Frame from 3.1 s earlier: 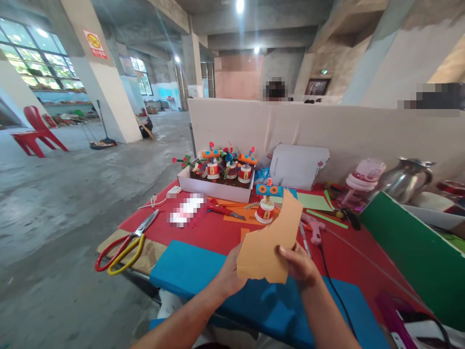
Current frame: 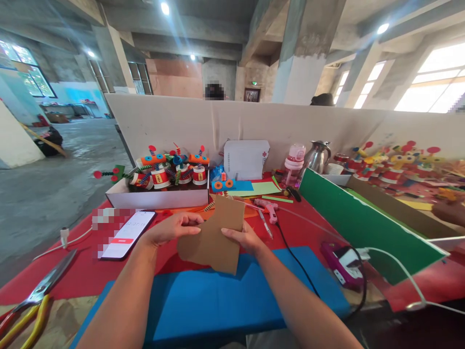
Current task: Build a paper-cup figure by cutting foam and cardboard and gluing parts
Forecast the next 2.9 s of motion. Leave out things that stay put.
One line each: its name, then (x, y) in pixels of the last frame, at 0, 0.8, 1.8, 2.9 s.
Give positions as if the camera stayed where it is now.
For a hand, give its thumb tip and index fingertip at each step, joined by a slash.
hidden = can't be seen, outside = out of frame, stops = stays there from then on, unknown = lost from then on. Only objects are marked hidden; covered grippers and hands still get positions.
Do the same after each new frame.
brown cardboard piece: (214, 238) (215, 254) (213, 257) (226, 225)
left hand: (204, 230)/(205, 230) (217, 250)/(200, 251) (207, 215)/(212, 224) (219, 220)/(221, 216)
right hand: (222, 230)/(218, 221) (215, 239)/(213, 229) (231, 250)/(220, 238) (228, 219)/(229, 207)

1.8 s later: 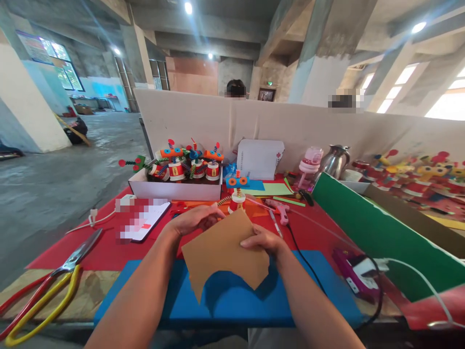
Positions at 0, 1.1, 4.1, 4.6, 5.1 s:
brown cardboard piece: (225, 250) (239, 221) (261, 196) stops
large scissors with yellow and red handles: (60, 275) (60, 275) (203, 265) (224, 253) (211, 258)
left hand: (222, 210)/(225, 219) (234, 215)/(234, 212) (200, 280)/(203, 251) (227, 260)/(225, 256) (213, 269)/(214, 252)
right hand: (244, 246)/(232, 233) (242, 215)/(242, 205) (269, 201)/(268, 203) (262, 203)/(260, 207) (267, 201)/(265, 203)

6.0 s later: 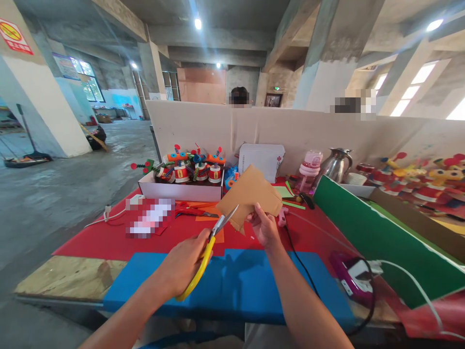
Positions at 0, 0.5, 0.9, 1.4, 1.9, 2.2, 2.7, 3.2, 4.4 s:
brown cardboard piece: (249, 196) (253, 196) (226, 262) (211, 186) (231, 181) (208, 189) (199, 192) (195, 199) (200, 201)
large scissors with yellow and red handles: (209, 244) (191, 242) (179, 224) (169, 219) (182, 246) (189, 262) (188, 261) (190, 264) (190, 268)
left hand: (208, 253)/(211, 237) (194, 248)/(195, 236) (199, 232)/(203, 214) (196, 204)/(177, 194) unknown
right hand: (254, 204)/(253, 205) (258, 203)/(258, 205) (237, 249)/(239, 252) (240, 213)/(233, 206) (240, 207)/(241, 210) (222, 216)/(224, 217) (214, 221)/(218, 221) (209, 226)/(214, 220) (209, 232)/(216, 221)

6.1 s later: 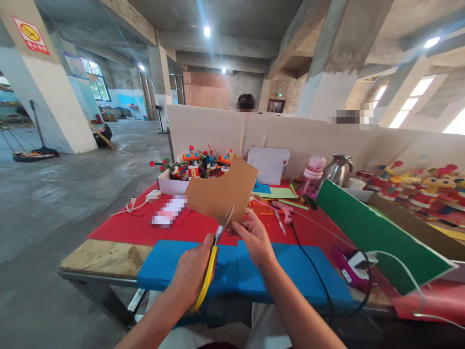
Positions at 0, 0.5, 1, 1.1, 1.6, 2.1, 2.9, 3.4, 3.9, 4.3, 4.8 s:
brown cardboard piece: (224, 194) (222, 195) (225, 199) (226, 199) (226, 209) (225, 209) (224, 213) (231, 211) (226, 216) stops
large scissors with yellow and red handles: (214, 252) (214, 255) (213, 259) (214, 259) (217, 259) (217, 260) (217, 264) (220, 262) stops
left hand: (210, 258)/(213, 247) (214, 261)/(215, 253) (211, 268)/(214, 255) (212, 269)/(215, 257) (213, 263)/(216, 254) (211, 262)/(213, 254) (207, 278)/(215, 266) (209, 272)/(215, 257) (211, 275)/(215, 256) (210, 272)/(214, 260) (205, 274)/(213, 260)
right hand: (231, 221)/(235, 212) (231, 222)/(234, 213) (241, 214)/(238, 218) (240, 215)/(239, 221) (239, 223)/(239, 232) (240, 225)/(239, 234) (240, 221)/(240, 228) (246, 223)/(248, 231) (241, 228)/(243, 235) (243, 231)/(245, 241) (242, 230)/(245, 240)

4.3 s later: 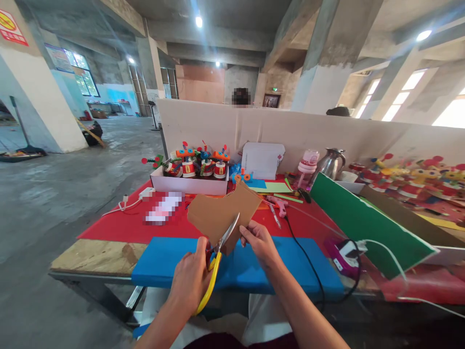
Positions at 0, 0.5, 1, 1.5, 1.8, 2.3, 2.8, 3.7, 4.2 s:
left hand: (206, 266)/(209, 254) (201, 268)/(209, 254) (200, 268)/(205, 254) (205, 272)/(208, 253) (209, 275)/(210, 261) (211, 275)/(210, 268) (206, 273)/(206, 265) (207, 270)/(208, 265) (203, 269)/(207, 264)
right hand: (238, 225)/(240, 234) (237, 224)/(240, 234) (242, 218)/(241, 224) (242, 218)/(246, 226) (242, 220)/(247, 229) (247, 222)/(249, 232) (237, 228)/(242, 238) stops

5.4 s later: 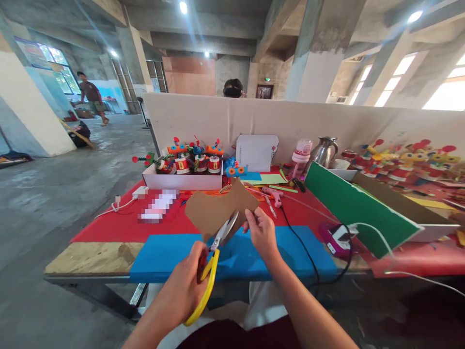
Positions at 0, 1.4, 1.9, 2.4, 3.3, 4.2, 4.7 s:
brown cardboard piece: (220, 209) (217, 212) (219, 212) (216, 222) (229, 215) (221, 223) (227, 180)
large scissors with yellow and red handles: (214, 255) (213, 246) (214, 246) (214, 250) (213, 258) (217, 250) (228, 211)
left hand: (212, 270)/(207, 265) (210, 252)/(201, 243) (207, 258)/(201, 251) unknown
right hand: (244, 209)/(247, 222) (239, 213)/(231, 214) (242, 212)/(239, 222) (243, 219)/(239, 228) (251, 209)/(250, 215) (242, 215)/(243, 225) (258, 169)/(251, 177)

